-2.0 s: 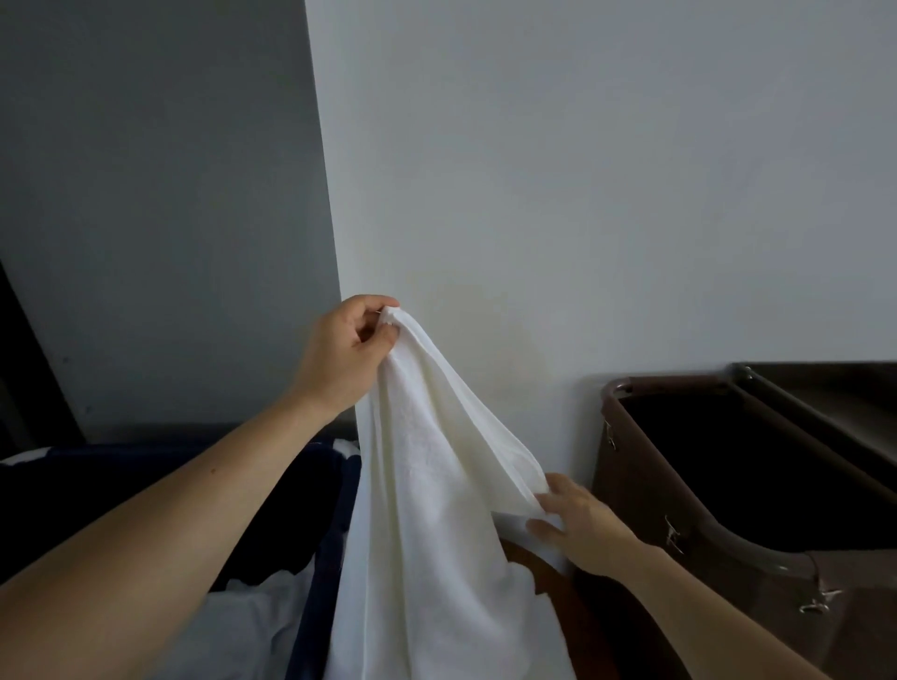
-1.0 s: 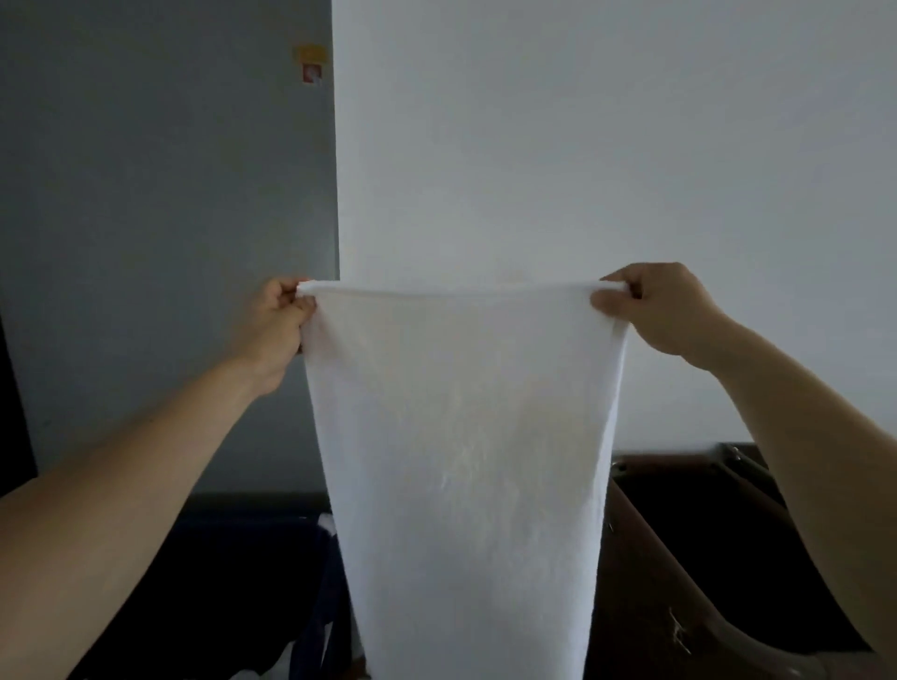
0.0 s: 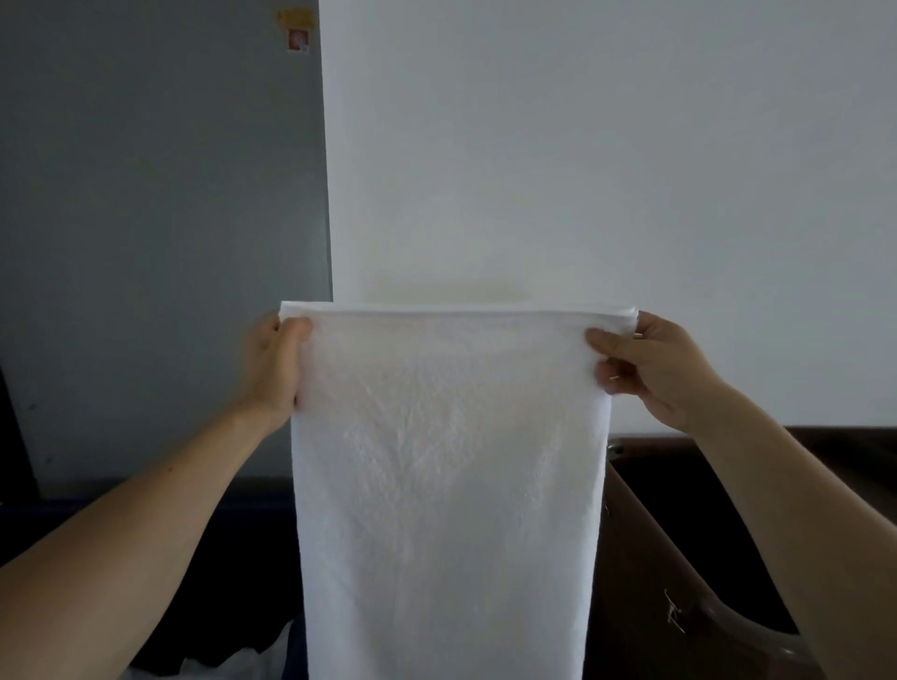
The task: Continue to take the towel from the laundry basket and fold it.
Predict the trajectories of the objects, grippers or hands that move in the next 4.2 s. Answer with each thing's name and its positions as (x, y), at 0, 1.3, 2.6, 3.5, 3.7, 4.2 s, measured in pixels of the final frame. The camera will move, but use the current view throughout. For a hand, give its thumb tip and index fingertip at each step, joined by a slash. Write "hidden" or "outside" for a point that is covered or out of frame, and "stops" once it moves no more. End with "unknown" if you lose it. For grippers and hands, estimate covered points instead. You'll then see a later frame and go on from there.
white towel: (448, 484) (526, 535) outside outside outside outside
left hand: (306, 325)/(301, 342) (306, 376)/(316, 375) outside outside outside outside
right hand: (589, 337)/(586, 332) (622, 383)/(624, 383) outside outside outside outside

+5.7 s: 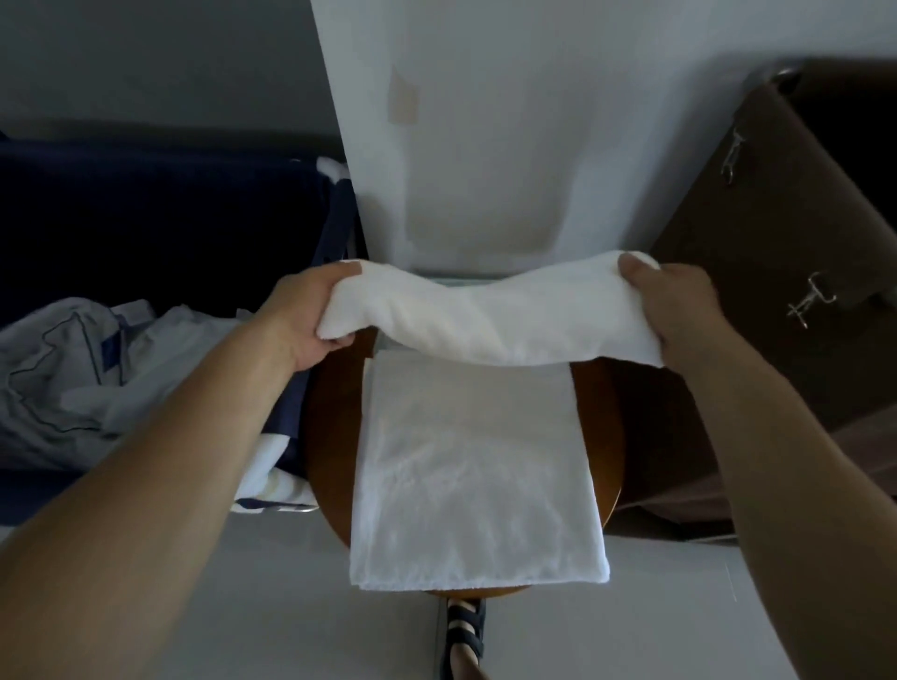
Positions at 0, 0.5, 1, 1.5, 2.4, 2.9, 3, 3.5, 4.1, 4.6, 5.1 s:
white towel: (491, 317) (471, 463) (471, 468) (464, 443) (363, 338) stops
white towel: (175, 358) (175, 358) (175, 358) (175, 358) (175, 358) (175, 358) (175, 358) (163, 335) (39, 230) outside outside
left hand: (362, 269)/(366, 272) (369, 504)/(357, 506) (373, 504)/(359, 514) (437, 471)/(423, 423) (231, 285)/(205, 254) (146, 330)/(139, 313) (153, 343)/(147, 326) (175, 382)/(166, 350) (165, 308)/(165, 288) outside outside
right hand: (621, 254)/(625, 267) (575, 480)/(589, 482) (578, 484)/(592, 488) (503, 472)/(520, 428) (256, 268)/(267, 223) (195, 363)/(211, 320) (196, 380)/(214, 333) (228, 371)/(225, 366) (170, 271)/(145, 258) (123, 116)/(205, 16) outside

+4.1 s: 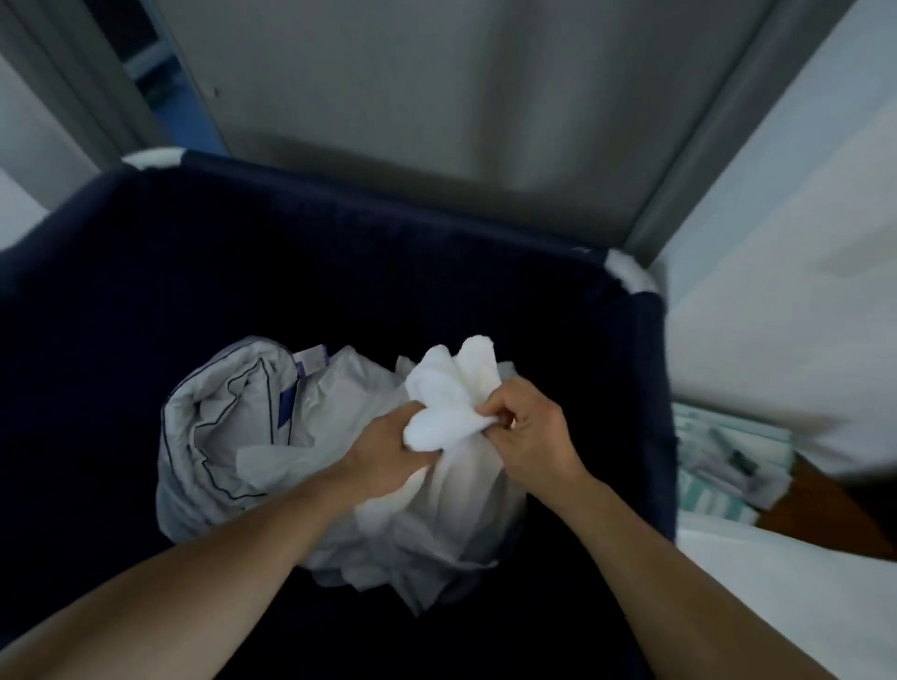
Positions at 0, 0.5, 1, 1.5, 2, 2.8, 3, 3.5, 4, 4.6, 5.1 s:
white towel: (451, 449) outside hidden hidden hidden hidden hidden hidden hidden hidden hidden
left hand: (442, 448)/(438, 414) outside unknown
right hand: (484, 425)/(481, 423) outside unknown

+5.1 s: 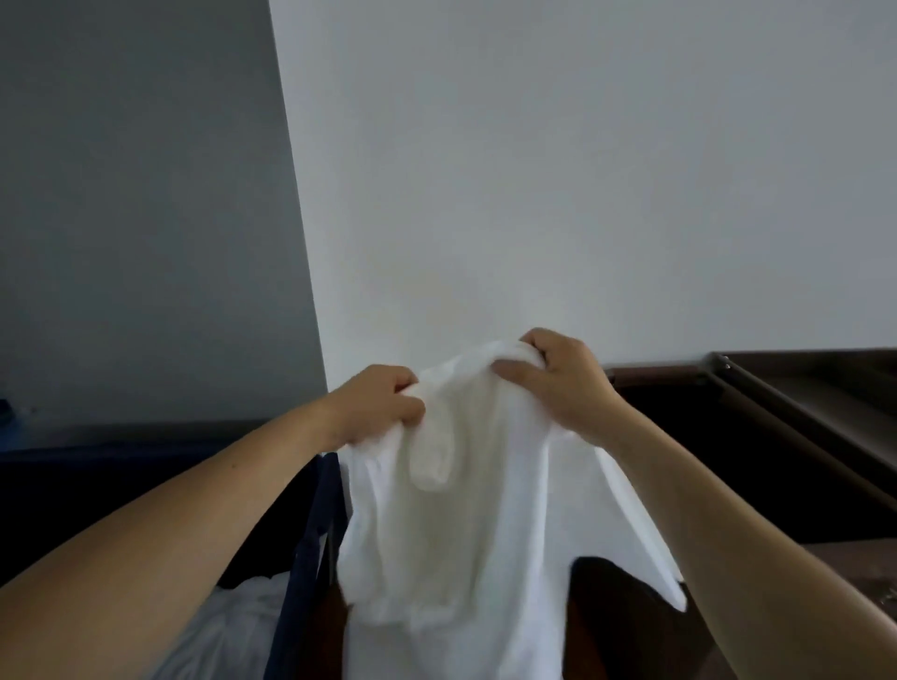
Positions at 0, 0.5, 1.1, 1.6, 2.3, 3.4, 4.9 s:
white towel: (476, 505) (458, 538) (496, 525) (479, 554) (478, 570) (483, 554) (485, 540)
left hand: (418, 415)/(420, 407) (462, 400)/(455, 406) (494, 503)/(507, 451) (440, 473)/(456, 466) (455, 452)/(453, 454) (487, 398)/(489, 407) (485, 408)/(471, 410)
right hand: (494, 362)/(513, 370) (516, 518)/(517, 500) (492, 380)/(495, 375) (534, 423)/(528, 416) (499, 446)/(514, 440) (495, 482)/(502, 468) (493, 468)/(500, 428)

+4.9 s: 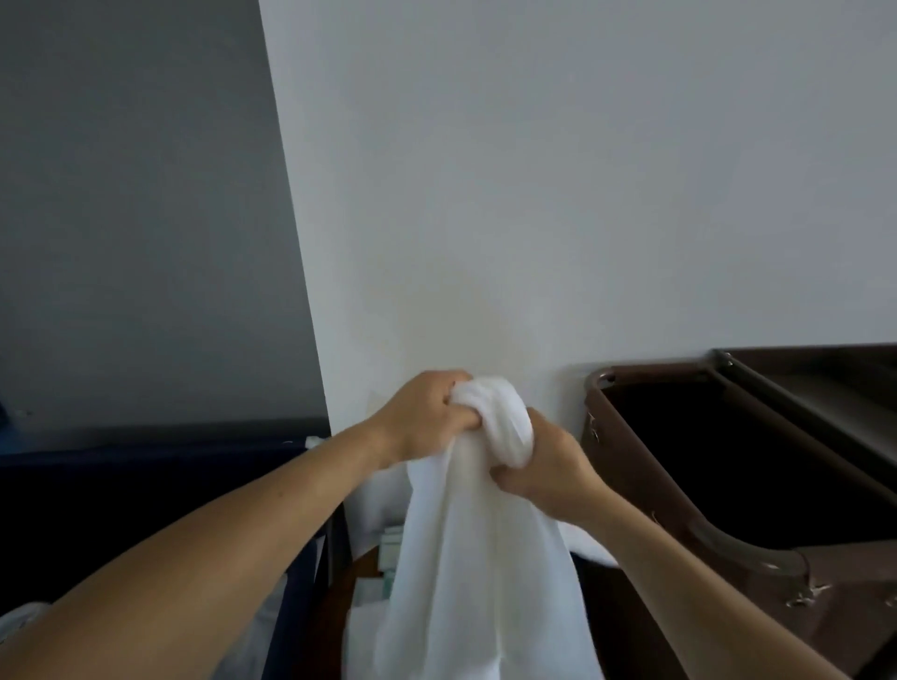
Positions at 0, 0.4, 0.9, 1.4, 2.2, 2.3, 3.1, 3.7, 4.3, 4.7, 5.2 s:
white towel: (484, 547) (471, 413) (498, 583) (482, 569) (469, 568) (469, 569) (472, 581) (459, 557) (458, 535) (484, 487) (472, 476)
left hand: (483, 411)/(468, 413) (394, 233)/(413, 235) (498, 508)/(508, 465) (487, 490)/(503, 457) (470, 439)/(471, 462) (464, 428)/(470, 446) (478, 437)/(470, 456) (458, 433)/(459, 423) (468, 430)/(461, 396) (441, 429)/(422, 458) (383, 430)/(404, 427)
right hand: (492, 472)/(498, 431) (569, 335)/(575, 329) (487, 462)/(483, 454) (492, 443)/(491, 438) (494, 428)/(501, 449) (503, 421)/(508, 445) (466, 459)/(482, 460) (472, 433)/(484, 438) (499, 336)/(504, 348) (546, 225)/(549, 243) (572, 209)/(573, 223)

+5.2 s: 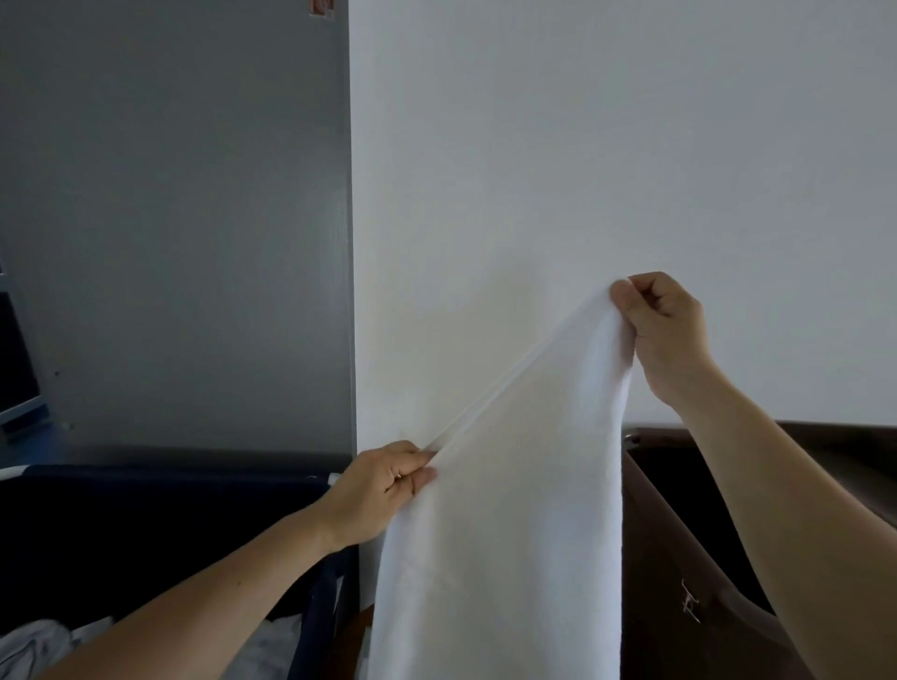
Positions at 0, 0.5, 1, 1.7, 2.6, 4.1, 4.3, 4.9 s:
white towel: (516, 519) (520, 519) (528, 521) (479, 572) (486, 525) (474, 528) (495, 558) (508, 590)
left hand: (434, 468)/(451, 467) (421, 485)/(419, 503) (409, 487)/(408, 461) (515, 445)/(514, 458) (400, 495)/(408, 461) (338, 428)/(340, 423) (411, 418)/(406, 414) (505, 436)/(497, 430)
right hand: (615, 284)/(617, 297) (646, 264)/(642, 273) (666, 274)/(665, 285) (514, 452)/(524, 467) (572, 349)/(581, 364) (624, 376)/(629, 392) (604, 385)/(607, 397) (518, 460)/(491, 455)

